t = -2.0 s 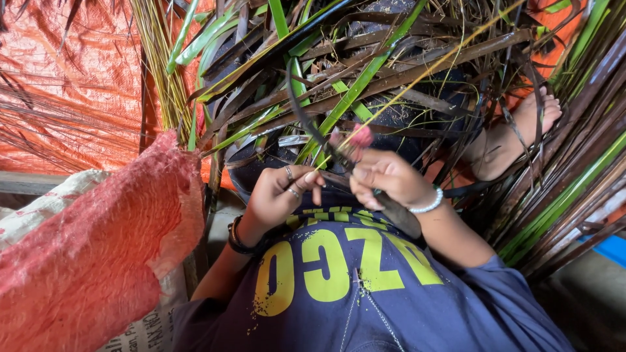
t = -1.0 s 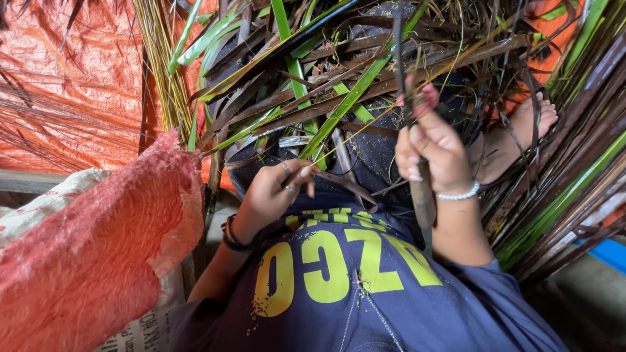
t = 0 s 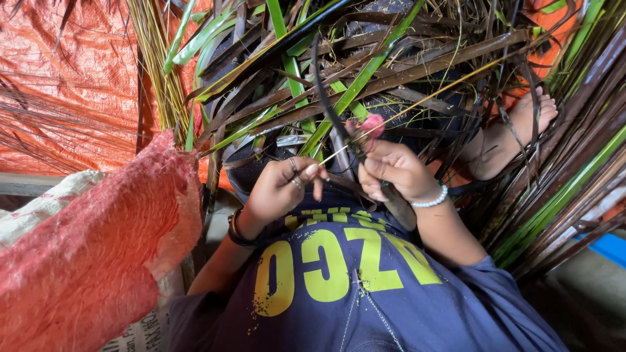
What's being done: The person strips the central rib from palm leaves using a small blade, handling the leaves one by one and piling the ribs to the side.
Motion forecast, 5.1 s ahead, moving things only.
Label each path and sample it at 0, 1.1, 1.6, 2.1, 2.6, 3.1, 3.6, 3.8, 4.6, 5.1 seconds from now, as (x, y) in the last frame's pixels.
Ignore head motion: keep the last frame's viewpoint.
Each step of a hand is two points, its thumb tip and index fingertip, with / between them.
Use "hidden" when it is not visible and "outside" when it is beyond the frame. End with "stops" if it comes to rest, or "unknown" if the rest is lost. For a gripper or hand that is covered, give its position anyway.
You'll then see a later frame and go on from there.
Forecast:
curved knife with wooden handle: (358, 153) (417, 122) (396, 130) (424, 117) (352, 161) (346, 166) (383, 136) (388, 127) (368, 140) (374, 137)
thin yellow palm rib: (425, 100) (402, 84) (400, 86) (406, 92) (413, 98) (402, 117) (400, 110) stops
left hand: (315, 165)/(328, 174) (291, 169)/(303, 163) (292, 168)/(304, 172) (270, 176)/(277, 178) (336, 154)/(347, 163) (329, 162)/(335, 162) (318, 166)/(324, 165) (311, 169)/(319, 168) (332, 158)/(342, 175) (323, 169)/(329, 185)
right hand: (371, 158)/(357, 140) (417, 126)/(412, 114) (395, 133)/(381, 106) (429, 119)/(417, 87) (364, 170)/(348, 145) (364, 169)/(346, 145) (391, 142)/(377, 122) (393, 134)/(379, 119) (382, 154)/(369, 145) (384, 150)/(371, 130)

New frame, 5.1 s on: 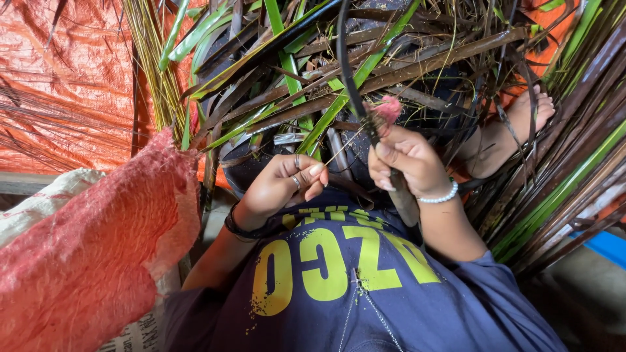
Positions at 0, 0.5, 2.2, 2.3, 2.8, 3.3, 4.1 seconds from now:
curved knife with wooden handle: (372, 133) (369, 135) (345, 161) (340, 154) (419, 115) (553, 113) (405, 106)
thin yellow palm rib: (396, 102) (404, 97) (365, 131) (375, 127) (326, 90) (345, 101) (371, 118)
left hand: (321, 165)/(326, 182) (339, 163)/(351, 158) (317, 149)/(324, 149) (325, 148)/(325, 138) (227, 116)/(248, 103) (105, 76)/(138, 75) (294, 164)/(300, 148)
right hand: (381, 146)/(368, 127) (381, 148)/(369, 132) (364, 165)/(343, 120) (351, 160)/(331, 133) (427, 121)/(414, 94) (563, 106)/(567, 106) (411, 104)/(408, 130)

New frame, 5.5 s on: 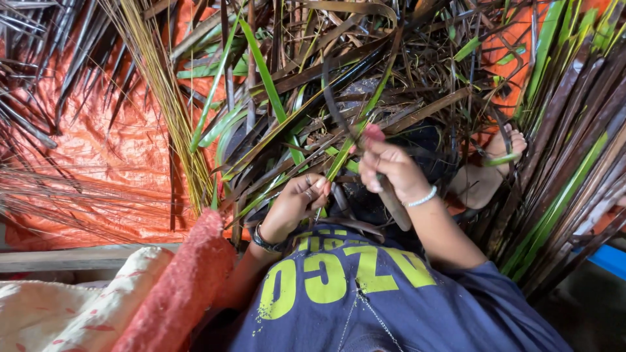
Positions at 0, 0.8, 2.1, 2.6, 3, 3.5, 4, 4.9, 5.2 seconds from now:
curved knife with wooden handle: (359, 147) (388, 129) (372, 131) (361, 137) (360, 138) (384, 129) (378, 130) (322, 148) (316, 153)
thin yellow palm rib: (357, 145) (325, 146) (331, 162) (140, 130) hidden hidden hidden hidden hidden
green and brown palm leaf: (298, 115) (298, 115) (298, 115) (298, 115) (298, 115) (298, 115) (289, 105) (368, 74) (375, 70)
left hand: (323, 178)/(328, 193) (305, 187)/(313, 189) (306, 201)/(310, 204) (159, 159)/(180, 167) outside (181, 164)/(185, 154) (261, 149)/(256, 146) (297, 157)/(306, 129) (297, 157)/(303, 142)
right hand: (369, 153)/(360, 146) (391, 132)/(383, 129) (375, 134)/(369, 131) (363, 139)/(345, 120) (360, 142)/(345, 121) (383, 130)/(369, 117) (377, 132)/(358, 117) (324, 146)/(316, 139) (320, 154)/(315, 152)

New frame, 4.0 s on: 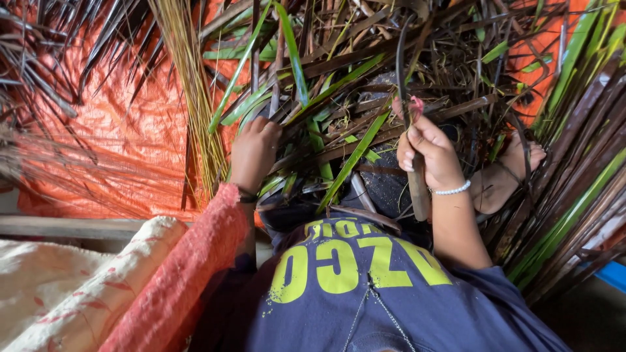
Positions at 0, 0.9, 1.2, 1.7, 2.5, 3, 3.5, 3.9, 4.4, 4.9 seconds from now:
curved knife with wooden handle: (409, 127) (346, 140) (339, 145) (340, 153) (374, 121) (385, 117) (407, 115) (519, 53) (431, 101) (357, 124)
green and brown palm leaf: (337, 86) (427, 62) (434, 59) (390, 58) (410, 66) (412, 78) (440, 70) (427, 78) (341, 43) (462, 72)
left hand: (282, 135)/(277, 131) (319, 147)/(332, 119) (318, 147)/(326, 132) (331, 150)/(331, 162) (306, 165)/(320, 145) (279, 156)/(278, 135) (332, 167)/(330, 167) (289, 172)/(293, 182) (282, 141)/(279, 122) (342, 144)/(339, 124)
right hand: (408, 129)/(390, 111) (348, 139)/(341, 131) (343, 146)/(338, 143) (352, 162)/(336, 150) (380, 120)/(379, 130) (387, 127)/(386, 146) (411, 119)/(410, 134) (515, 54)/(521, 43) (429, 116)/(426, 123) (357, 122)/(350, 128)

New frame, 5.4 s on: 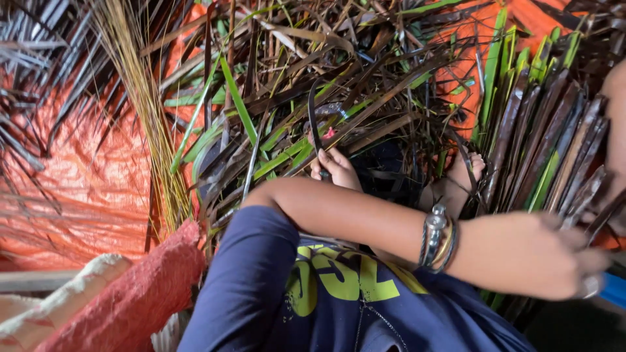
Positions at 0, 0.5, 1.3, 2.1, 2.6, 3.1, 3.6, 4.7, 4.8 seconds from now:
curved knife with wooden handle: (319, 152) (371, 144) (423, 129) (351, 154) (380, 152) (366, 157) (383, 145) (333, 171) (333, 171)
green and brown palm leaf: (391, 93) (423, 105) (392, 114) (325, 93) (209, 61) (279, 84) (311, 95) (327, 110) (327, 110)
left hand: (570, 264)/(568, 268) (321, 191)/(315, 148) (312, 171)/(317, 158) (325, 161)/(330, 161) (294, 149)/(295, 148) (311, 157)/(316, 154) (309, 158)/(316, 155) (321, 175)/(325, 169) (321, 174)/(325, 165)
right hand: (320, 151)/(312, 143) (371, 140)/(369, 156) (424, 124)/(420, 133) (337, 161)/(340, 151) (358, 158)/(368, 136) (347, 165)/(355, 145) (384, 152)/(381, 139) (337, 176)/(327, 156) (338, 176)/(327, 157)

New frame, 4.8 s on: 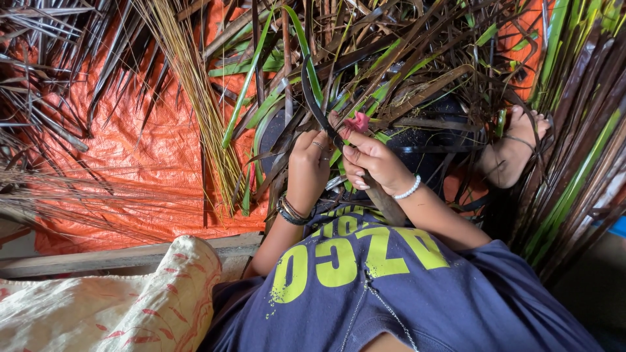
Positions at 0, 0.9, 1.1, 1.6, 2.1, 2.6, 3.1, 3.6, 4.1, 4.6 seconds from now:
curved knife with wooden handle: (338, 143) (377, 118) (346, 142) (440, 94) (576, 110) (372, 115) (373, 122) (352, 145) (351, 139) (346, 148)
green and brown palm leaf: (330, 73) (415, 73) (372, 73) (392, 98) (375, 92) (411, 64) (414, 71) (425, 73) (387, 82) (374, 95)
left hand: (324, 146)/(328, 136) (311, 168)/(309, 148) (348, 160)/(341, 148) (291, 163)/(295, 162) (245, 141)/(242, 131) (336, 153)/(339, 146) (328, 159)/(338, 154) (330, 149)/(338, 160) (337, 151)/(345, 156) (333, 150)/(344, 161)
right hand: (345, 149)/(331, 128) (385, 128)/(374, 112) (355, 147)/(343, 135) (442, 92)/(434, 85) (602, 89)/(610, 77) (379, 114)/(370, 122) (383, 126)/(374, 128) (358, 144)/(342, 117) (356, 148)/(338, 125) (355, 150)/(338, 139)

